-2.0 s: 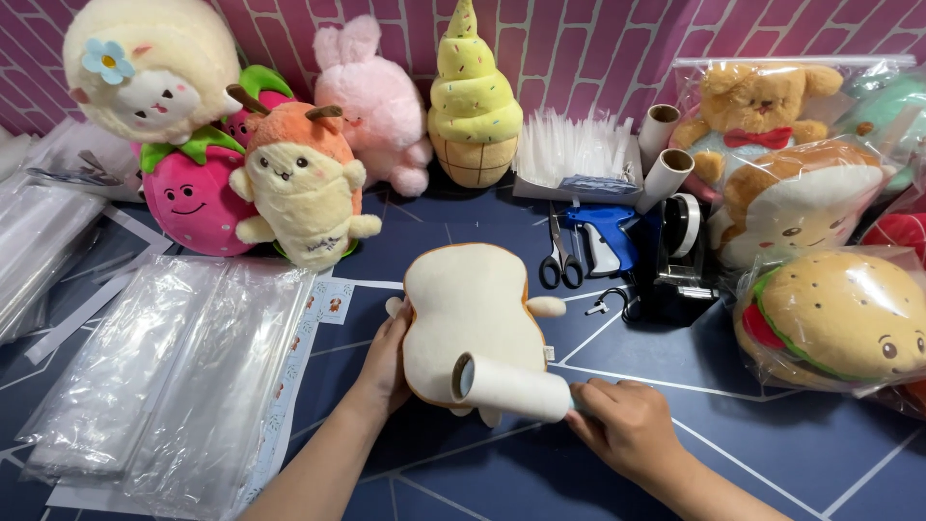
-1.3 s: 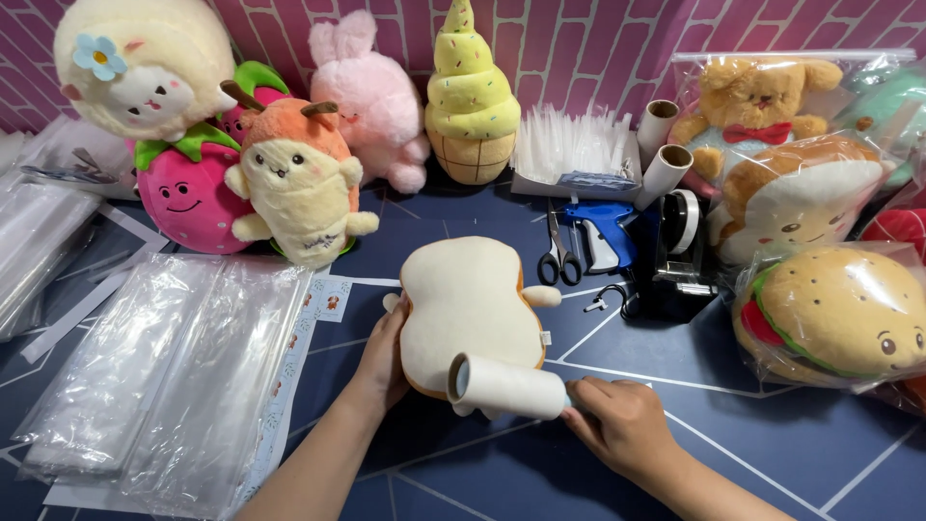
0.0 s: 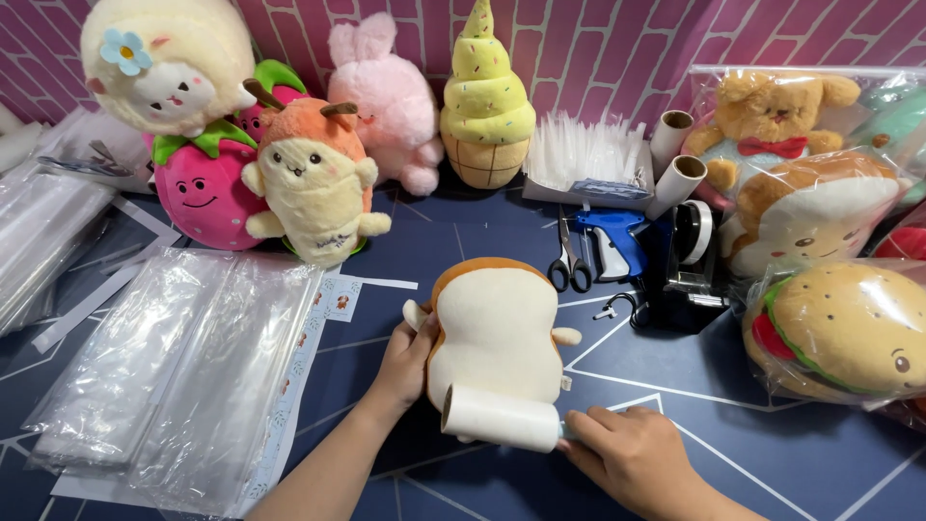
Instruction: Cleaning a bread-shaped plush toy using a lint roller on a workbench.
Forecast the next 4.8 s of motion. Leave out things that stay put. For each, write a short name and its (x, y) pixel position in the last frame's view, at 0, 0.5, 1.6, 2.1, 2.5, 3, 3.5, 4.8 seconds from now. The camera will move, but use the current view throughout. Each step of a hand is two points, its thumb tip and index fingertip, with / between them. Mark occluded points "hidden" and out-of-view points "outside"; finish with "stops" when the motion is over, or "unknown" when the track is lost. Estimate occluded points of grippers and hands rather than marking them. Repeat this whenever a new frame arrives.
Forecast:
lint roller with light blue handle: (511, 420) (504, 386) (520, 305) (514, 348) (490, 425) (503, 426) (513, 432) (548, 359)
right hand: (565, 438)/(583, 432) (564, 412)/(584, 404) (569, 348)/(597, 345) (573, 379)/(601, 376) (551, 441)/(579, 434) (557, 438)/(583, 430) (562, 442)/(585, 433) (594, 388)/(625, 394)

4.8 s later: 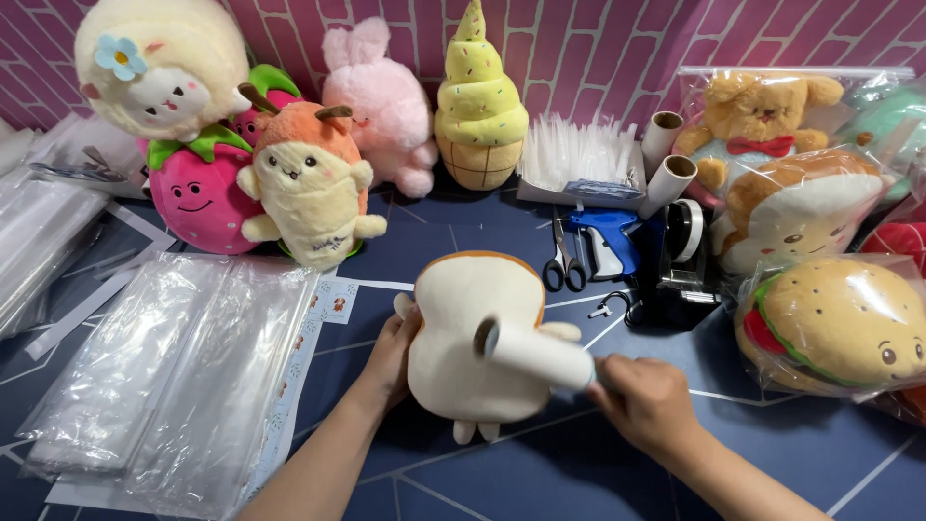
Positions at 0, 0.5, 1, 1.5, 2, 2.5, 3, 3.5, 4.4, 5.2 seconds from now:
bread-shaped plush toy: (477, 337) (476, 319) (486, 331) (487, 336) (491, 340) (493, 348) (491, 343) (489, 327) (487, 306) (490, 309)
lint roller with light blue handle: (544, 357) (523, 403) (517, 417) (520, 359) (527, 293) (515, 285) (543, 265) (560, 294) (487, 379) (523, 341)
left hand: (419, 302)/(444, 322) (415, 295)/(438, 294) (431, 304)/(453, 307) (433, 307)/(456, 310) (434, 309)/(458, 307) (440, 313)/(463, 314) (436, 328)/(451, 311) (497, 404)/(458, 299) (467, 347)/(445, 288) (474, 351)/(453, 292)
right hand: (589, 385)/(620, 390) (573, 412)/(589, 398) (566, 430)/(583, 421) (570, 388)/(593, 386) (570, 336)/(599, 331) (565, 316)/(602, 321) (592, 313)/(612, 306) (588, 338)/(596, 350) (538, 400)/(549, 392) (562, 380)/(583, 388)

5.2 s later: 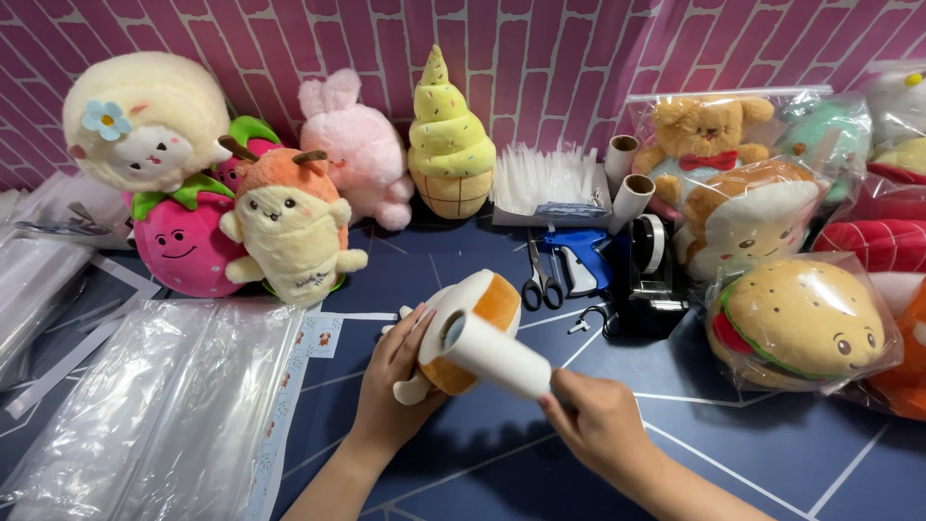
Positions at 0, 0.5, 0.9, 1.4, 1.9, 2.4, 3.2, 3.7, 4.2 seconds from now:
bread-shaped plush toy: (469, 331) (475, 340) (469, 331) (478, 346) (469, 330) (475, 345) (460, 363) (462, 372) (448, 360)
lint roller with light blue handle: (505, 360) (544, 293) (495, 371) (548, 294) (477, 403) (540, 300) (546, 297) (543, 298) (535, 323)
left hand: (457, 374)/(432, 317) (465, 384)/(445, 322) (463, 380)/(433, 316) (468, 387)/(450, 326) (447, 372)/(428, 314) (465, 392)/(438, 320) (446, 377)/(433, 339) (444, 381)/(440, 346) (445, 372)/(425, 324)
right hand: (544, 396)/(566, 403) (574, 335)/(586, 344) (537, 404)/(556, 406) (573, 334)/(584, 347) (522, 418)/(535, 411) (567, 339)/(581, 362) (570, 338)/(571, 360) (569, 341)/(580, 364) (563, 364)/(564, 382)

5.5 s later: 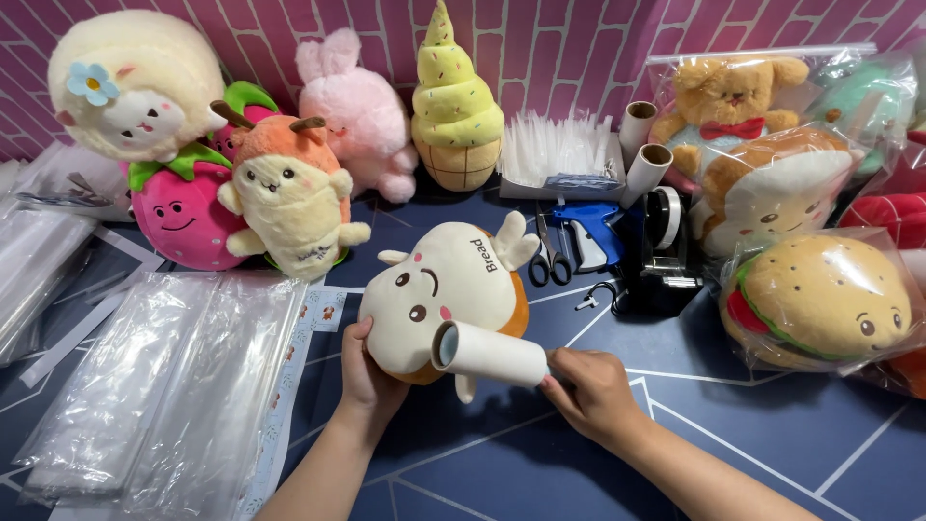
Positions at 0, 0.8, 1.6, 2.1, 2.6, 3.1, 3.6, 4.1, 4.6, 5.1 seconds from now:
bread-shaped plush toy: (443, 304) (431, 300) (462, 307) (474, 310) (483, 301) (479, 305) (477, 302) (473, 307) (471, 292) (468, 293)
lint roller with light blue handle: (501, 357) (513, 331) (548, 274) (537, 281) (479, 373) (522, 249) (500, 275) (477, 312) (488, 336) (467, 365)
left hand: (369, 317)/(406, 286) (375, 308)/(387, 280) (435, 343)/(399, 302) (480, 382)/(426, 287) (489, 384)/(430, 293) (485, 380)/(433, 287) (478, 370)/(427, 285) (403, 308)/(420, 296) (410, 305)/(417, 292) (397, 302)/(412, 290)
right hand: (544, 373)/(546, 370) (552, 356)/(565, 364) (572, 312)/(578, 328) (571, 321)/(576, 320) (530, 393)/(536, 378) (554, 293)/(567, 289) (538, 315)/(553, 311) (532, 351)/(540, 342) (547, 366)/(546, 352) (525, 394)/(528, 382)

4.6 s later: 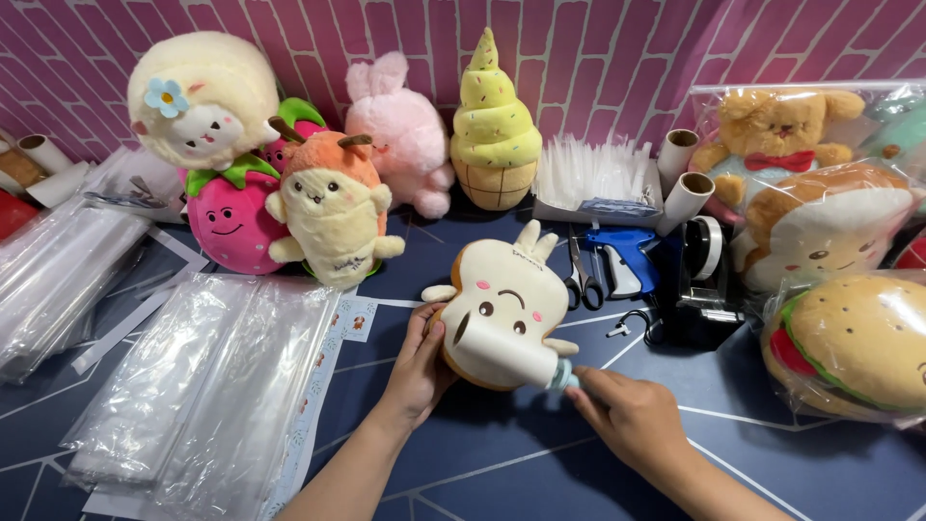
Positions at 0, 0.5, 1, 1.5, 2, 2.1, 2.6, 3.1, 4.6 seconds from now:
bread-shaped plush toy: (501, 311) (498, 312) (505, 327) (486, 326) (496, 333) (503, 337) (488, 343) (480, 334) (481, 332)
lint roller with light blue handle: (515, 356) (492, 384) (581, 285) (561, 303) (554, 314) (577, 290) (552, 326) (565, 304) (501, 398)
left hand: (440, 320)/(447, 308) (428, 317)/(442, 306) (431, 328)/(453, 307) (419, 338)/(464, 308) (450, 348)/(465, 314) (454, 352)/(468, 317) (436, 358)/(457, 323) (414, 333)/(441, 311) (403, 325)/(441, 307)
right hand: (575, 391)/(574, 377) (551, 418)/(555, 407) (616, 334)/(623, 344) (596, 362)/(600, 364) (600, 366)/(609, 362) (616, 344)/(619, 341) (597, 383)/(601, 367) (607, 356)/(616, 352) (547, 423)/(556, 413)

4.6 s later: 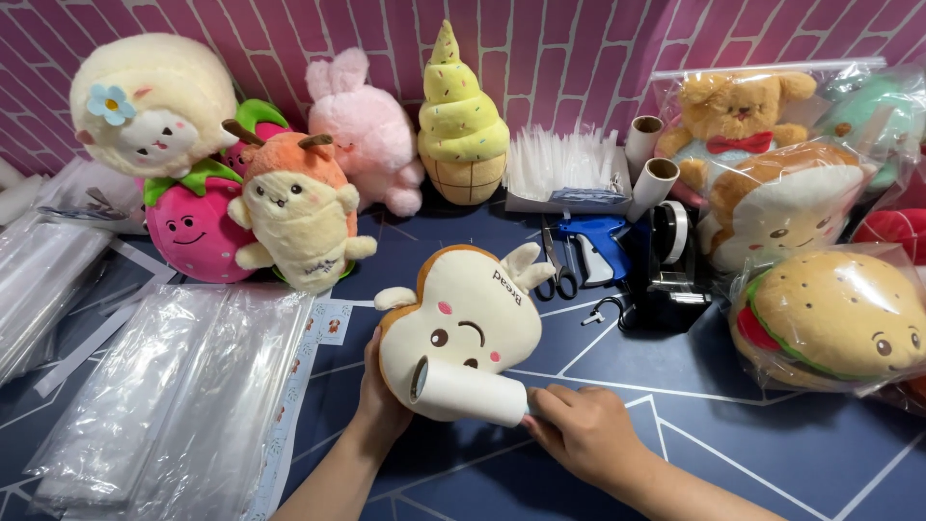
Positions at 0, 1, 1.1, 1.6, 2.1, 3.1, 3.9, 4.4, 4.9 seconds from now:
bread-shaped plush toy: (457, 329) (488, 361) (483, 357) (473, 339) (460, 325) (449, 313) (442, 317) (456, 320) (472, 343)
lint roller with light blue handle: (480, 394) (559, 294) (534, 324) (543, 299) (499, 358) (472, 414) (519, 336) (457, 429) (505, 356)
left hand: (378, 327)/(417, 306) (420, 338)/(456, 328) (412, 334)/(451, 320) (399, 320)/(458, 309) (389, 323)/(420, 300) (381, 333)/(401, 307) (364, 323)/(408, 299) (374, 323)/(417, 321) (396, 316)/(448, 310)
right hand: (526, 415)/(535, 404) (591, 342)/(603, 336) (572, 367)/(590, 370) (579, 344)/(587, 344) (543, 392)/(561, 393) (525, 429)/(540, 420) (561, 371)/(576, 372) (505, 437)/(523, 427) (550, 391)/(567, 387)

